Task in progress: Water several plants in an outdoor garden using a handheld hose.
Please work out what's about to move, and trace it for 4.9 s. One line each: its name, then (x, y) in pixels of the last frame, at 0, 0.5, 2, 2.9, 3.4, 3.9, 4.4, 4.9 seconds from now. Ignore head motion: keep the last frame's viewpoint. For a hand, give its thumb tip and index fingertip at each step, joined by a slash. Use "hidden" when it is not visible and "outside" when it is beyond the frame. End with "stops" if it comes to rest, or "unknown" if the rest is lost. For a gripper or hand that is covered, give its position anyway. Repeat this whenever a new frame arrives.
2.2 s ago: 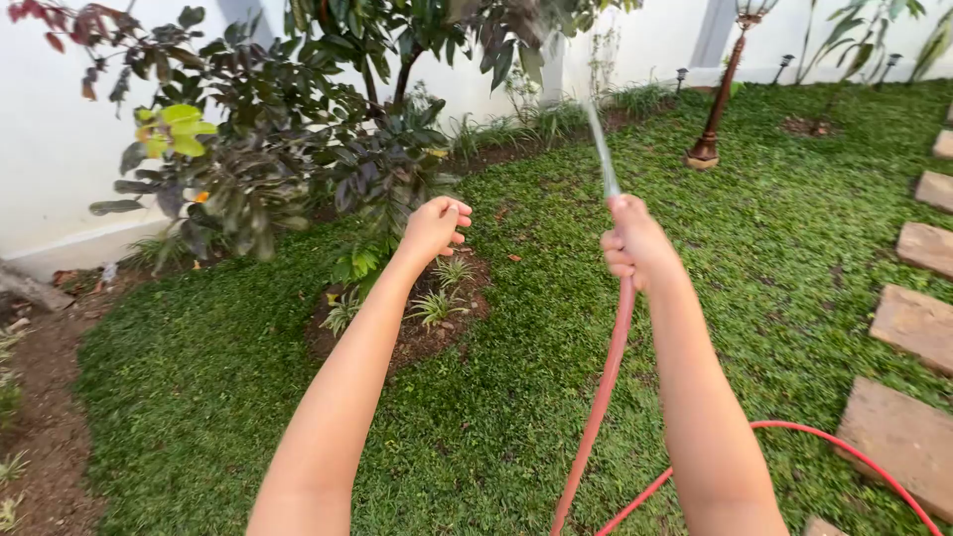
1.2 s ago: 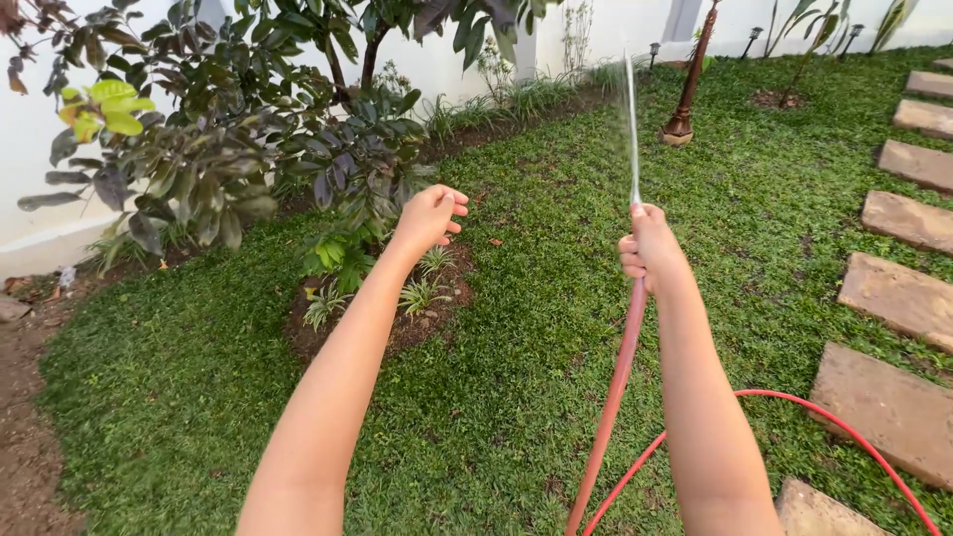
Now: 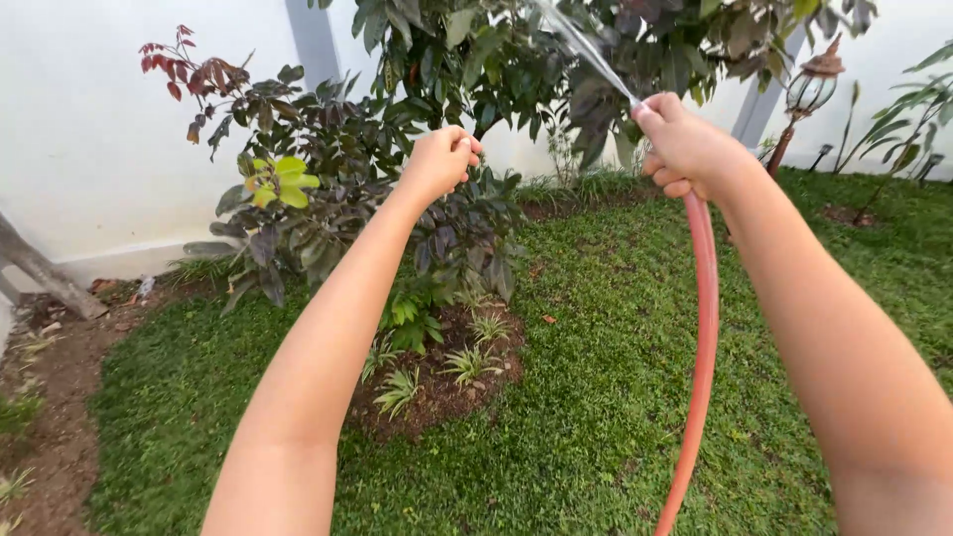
red garden hose: (706, 350) (704, 254) (612, 230) (585, 218) (631, 239) (663, 294) (658, 294) (657, 276)
left hand: (466, 141)/(477, 149) (428, 69)/(436, 80) (387, 56)/(392, 74) (393, 43)/(394, 52) (396, 44)/(401, 58) (478, 36)/(485, 47) (493, 44)/(502, 53) (491, 36)/(498, 49)
right hand: (640, 109)/(641, 116) (642, 8)/(647, 13) (520, 28)/(531, 34) outside (585, 25)/(592, 31) (631, 90)/(629, 99) (669, 72)/(668, 80) (670, 34)/(670, 43)

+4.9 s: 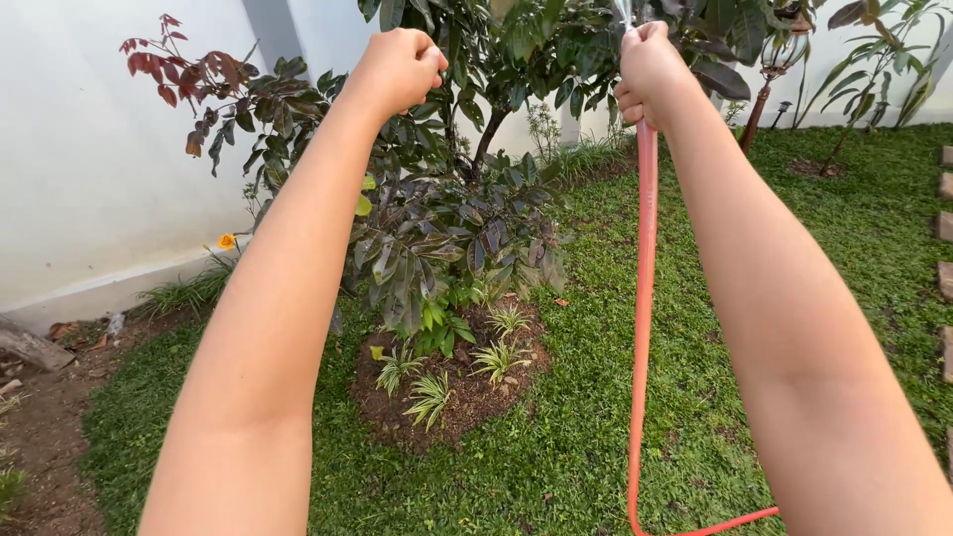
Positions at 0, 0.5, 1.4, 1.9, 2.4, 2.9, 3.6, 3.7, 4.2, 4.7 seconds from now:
red garden hose: (645, 298) (633, 277) (640, 294) (672, 362) (706, 356) (814, 343) (885, 394) (882, 406) (862, 425) (817, 436)
left hand: (429, 54)/(440, 67) (416, 59)/(427, 73) (389, 79)/(402, 89) (460, 104)/(460, 111) (495, 125)/(502, 135) (559, 117)/(565, 126) (609, 133)/(616, 144) (609, 134)/(616, 144) (606, 156)/(613, 162) (600, 183)/(604, 188)
right hand: (631, 34)/(630, 43) (623, 0)/(620, 13) (603, 42)/(606, 48) (591, 140)/(588, 150) (736, 105)/(742, 110) (865, 20)/(853, 67) (938, 91)/(928, 99) outside (900, 153)/(896, 165) (877, 184)/(873, 193)

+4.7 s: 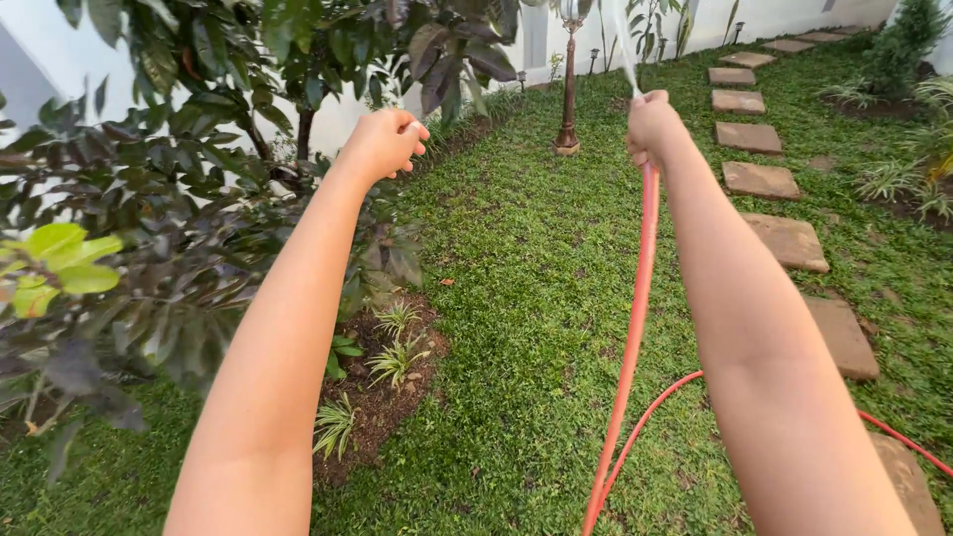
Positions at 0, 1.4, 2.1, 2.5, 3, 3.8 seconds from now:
red garden hose: (637, 316) (603, 265) (608, 217) (549, 268) (483, 379) outside
left hand: (415, 130)/(422, 136) (386, 136)/(395, 144) (224, 153)/(242, 160) (165, 187)/(187, 195) (64, 303)/(94, 288) outside
right hand: (637, 99)/(639, 108) outside/(544, 3) outside/(472, 19) (443, 92)/(451, 103) (299, 227)/(306, 230) outside

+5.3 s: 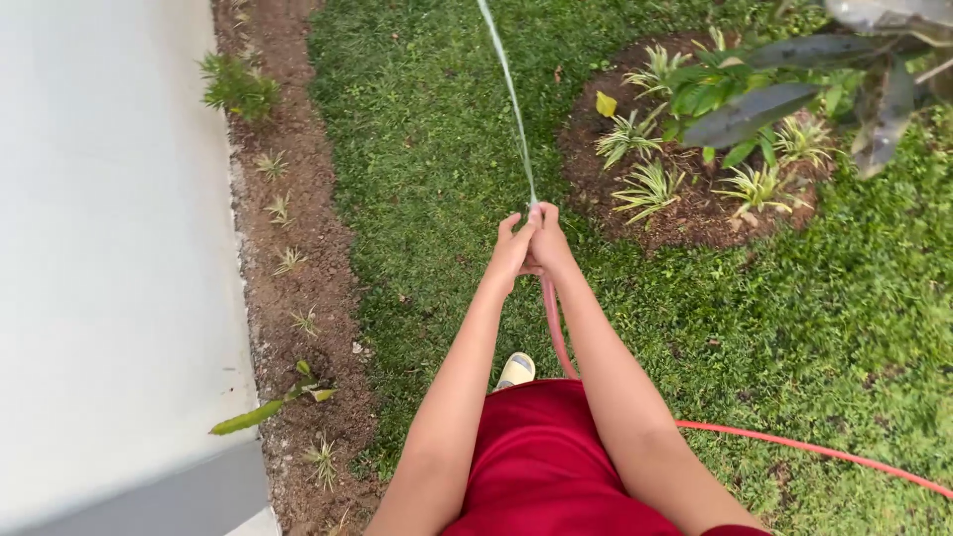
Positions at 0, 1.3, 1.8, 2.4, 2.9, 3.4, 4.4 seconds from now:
red garden hose: (564, 357) (598, 386) (607, 387) (576, 379) (562, 381) (557, 384) (552, 387)
left hand: (532, 219)/(520, 217) (555, 248)/(550, 238) (548, 251)/(551, 238) (545, 237)/(554, 254) (537, 246)/(518, 244) (519, 252)/(495, 249) (515, 253)/(497, 247)
right hand: (533, 208)/(531, 208) (602, 222)/(597, 221) (612, 217)/(609, 217) (547, 225)/(546, 226) (520, 238)/(519, 234) (503, 244)/(500, 243) (501, 245)/(498, 244)

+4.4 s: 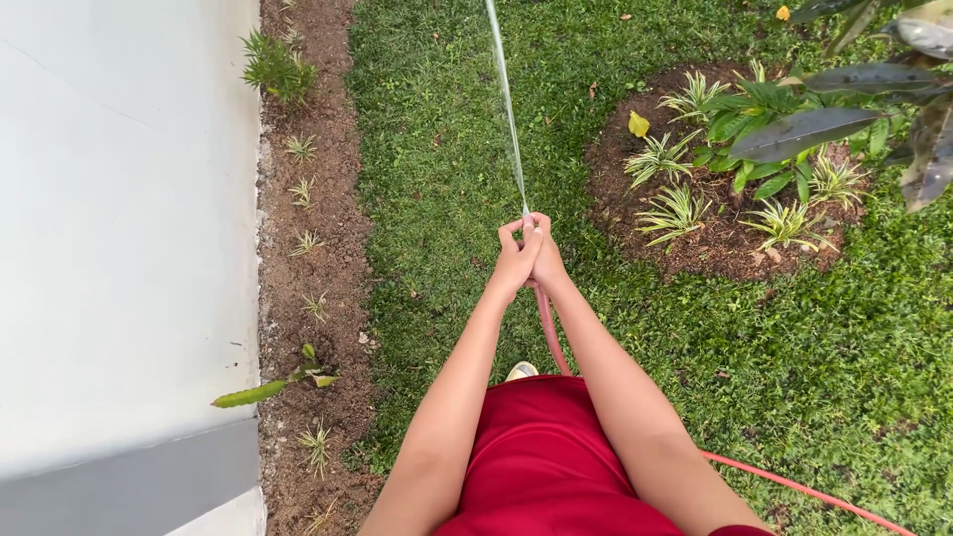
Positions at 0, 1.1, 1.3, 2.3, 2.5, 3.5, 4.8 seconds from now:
red garden hose: (561, 363) (588, 368) (591, 369) (595, 353) (598, 355) (593, 361) (551, 379)
left hand: (540, 229)/(520, 224) (635, 236)/(625, 223) (648, 237)/(641, 226) (662, 220)/(658, 212) (672, 222)/(670, 215) (648, 228)/(641, 223) (494, 258)/(495, 263)
right hand: (526, 220)/(522, 220) (632, 224)/(629, 220) (650, 230)/(643, 225) (664, 213)/(657, 208) (674, 215)/(666, 212) (645, 221)/(640, 218) (501, 254)/(500, 254)

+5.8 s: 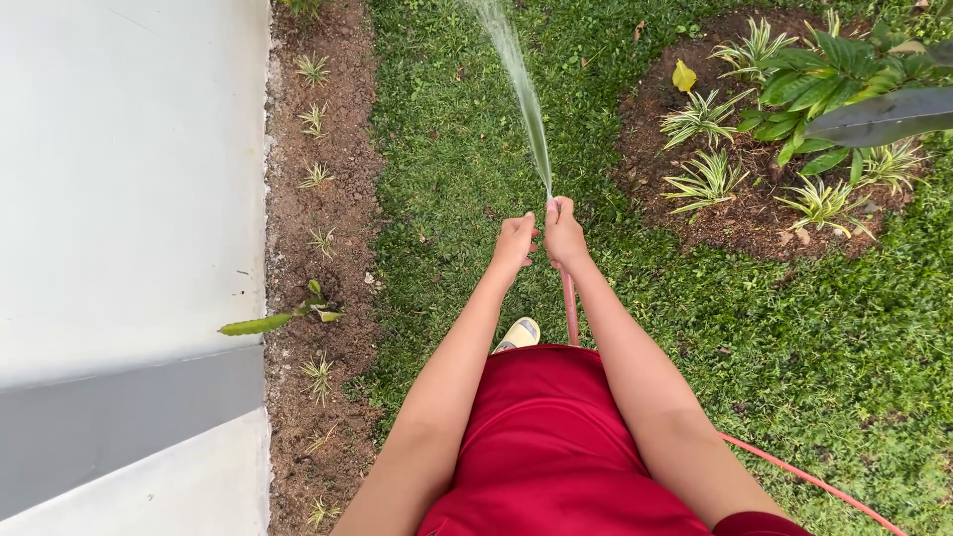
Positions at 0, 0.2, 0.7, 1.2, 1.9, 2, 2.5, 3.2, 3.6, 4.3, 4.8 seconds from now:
red garden hose: (573, 337) (565, 336) (553, 327) (553, 323) (560, 331) (562, 331) (575, 332) (580, 325) (587, 332) (594, 330) (585, 323)
left hand: (530, 214)/(529, 223) (549, 214)/(535, 224) (543, 216)/(521, 209) (546, 215)/(528, 206) (578, 222)/(561, 215) (589, 222)/(573, 215) (643, 234)/(634, 219) (615, 217)/(598, 213) (662, 231)/(656, 215) (678, 226)/(670, 210) (624, 209)/(600, 202)
right hand: (549, 204)/(551, 204) (533, 207)/(538, 206) (528, 206)/(528, 204) (532, 204)/(532, 202) (565, 215)/(565, 211) (576, 215)/(577, 212) (633, 219)/(631, 219) (602, 209)/(600, 210) (644, 218)/(637, 214) (659, 213)/(649, 208) (606, 200)/(602, 200)

